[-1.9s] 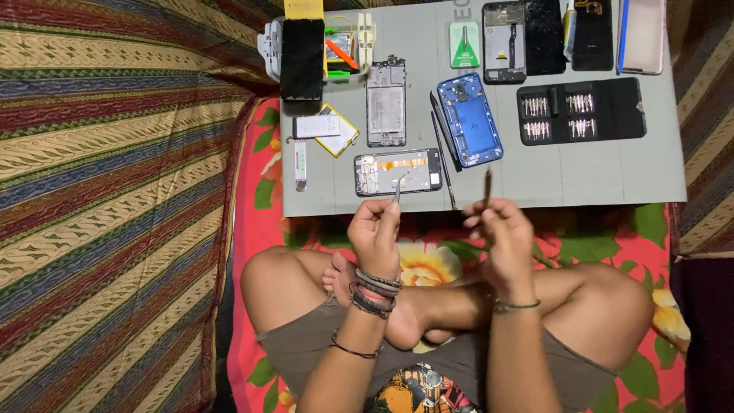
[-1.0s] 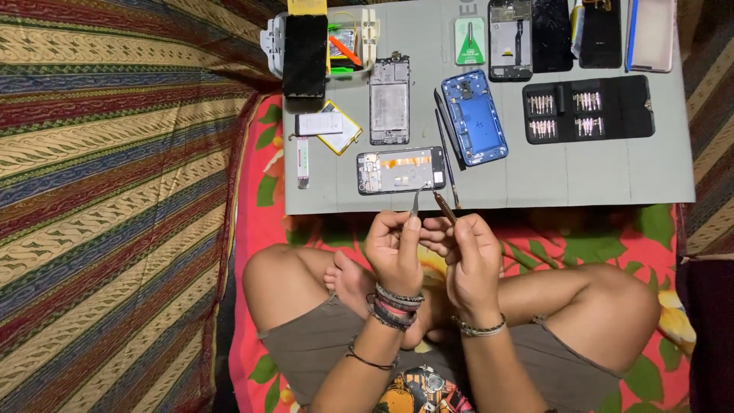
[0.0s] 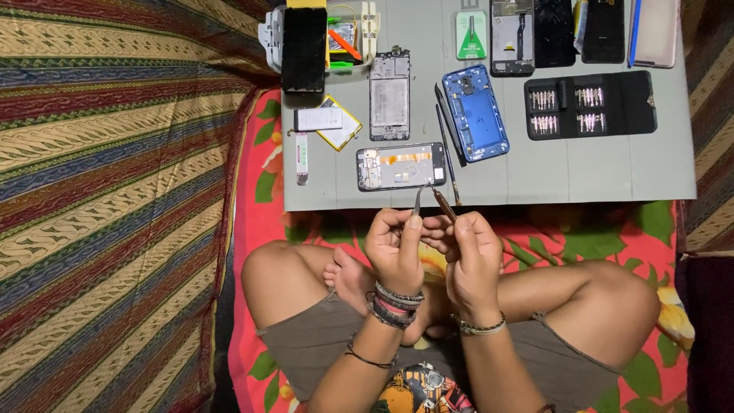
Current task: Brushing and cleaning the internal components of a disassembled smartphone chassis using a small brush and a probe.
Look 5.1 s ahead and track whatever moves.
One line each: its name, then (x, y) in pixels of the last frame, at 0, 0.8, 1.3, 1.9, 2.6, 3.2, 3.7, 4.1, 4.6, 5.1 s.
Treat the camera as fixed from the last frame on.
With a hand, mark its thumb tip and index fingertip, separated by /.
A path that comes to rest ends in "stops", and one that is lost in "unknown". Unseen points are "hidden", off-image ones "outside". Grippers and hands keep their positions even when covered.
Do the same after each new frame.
curved metal tweezers: (416, 204) (416, 205) (418, 205) (400, 203) (381, 151) (389, 153) (401, 159) stops
orange-handled precision screwdriver: (448, 210) (446, 210) (446, 211) (457, 204) (471, 194) (475, 192) (461, 193) (460, 193) (458, 192) (455, 189)
left hand: (418, 216)/(417, 217) (413, 216)/(412, 217) (417, 216)/(416, 217) (400, 214)/(398, 213) (383, 147)/(380, 147) (394, 151)/(388, 150) (405, 158)/(399, 157) stops
right hand: (466, 219)/(454, 231) (463, 216)/(452, 234) (461, 218)/(451, 237) (467, 213)/(456, 224) (479, 203)/(477, 190) (476, 190)/(481, 185) (462, 189)/(463, 187) (461, 190)/(462, 188) (458, 188)/(459, 187) (447, 181)/(451, 182)

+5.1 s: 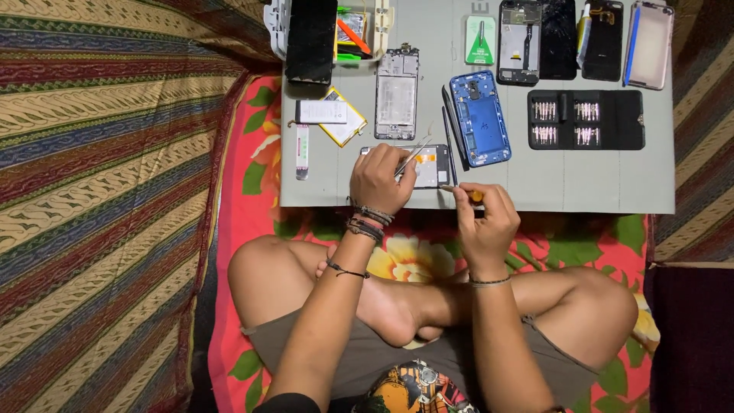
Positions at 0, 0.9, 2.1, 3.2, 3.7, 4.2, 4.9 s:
orange-handled precision screwdriver: (464, 193) (455, 165) (457, 166) (455, 174) stops
right hand: (457, 185)/(461, 186) (452, 167)/(449, 158) (458, 167)/(460, 140) (450, 175)/(454, 158) (452, 179)/(446, 161) (446, 170)/(444, 150) (448, 176)/(454, 147)

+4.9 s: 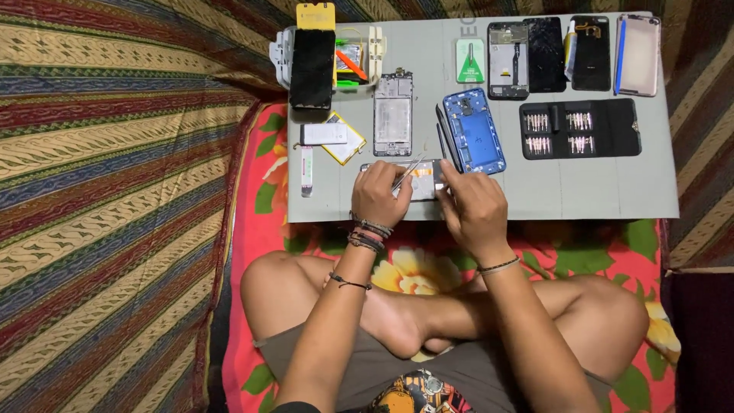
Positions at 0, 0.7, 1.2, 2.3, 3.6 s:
orange-handled precision screwdriver: (442, 184) (438, 187) (439, 189) (541, 168) (515, 172)
thin dark-handled brush: (443, 151) (443, 151) (443, 151) (443, 151) (457, 166)
right hand: (441, 188)/(444, 161) (447, 189)/(433, 169) (446, 191)/(433, 173) (548, 163)/(558, 169) (461, 196)/(463, 192)

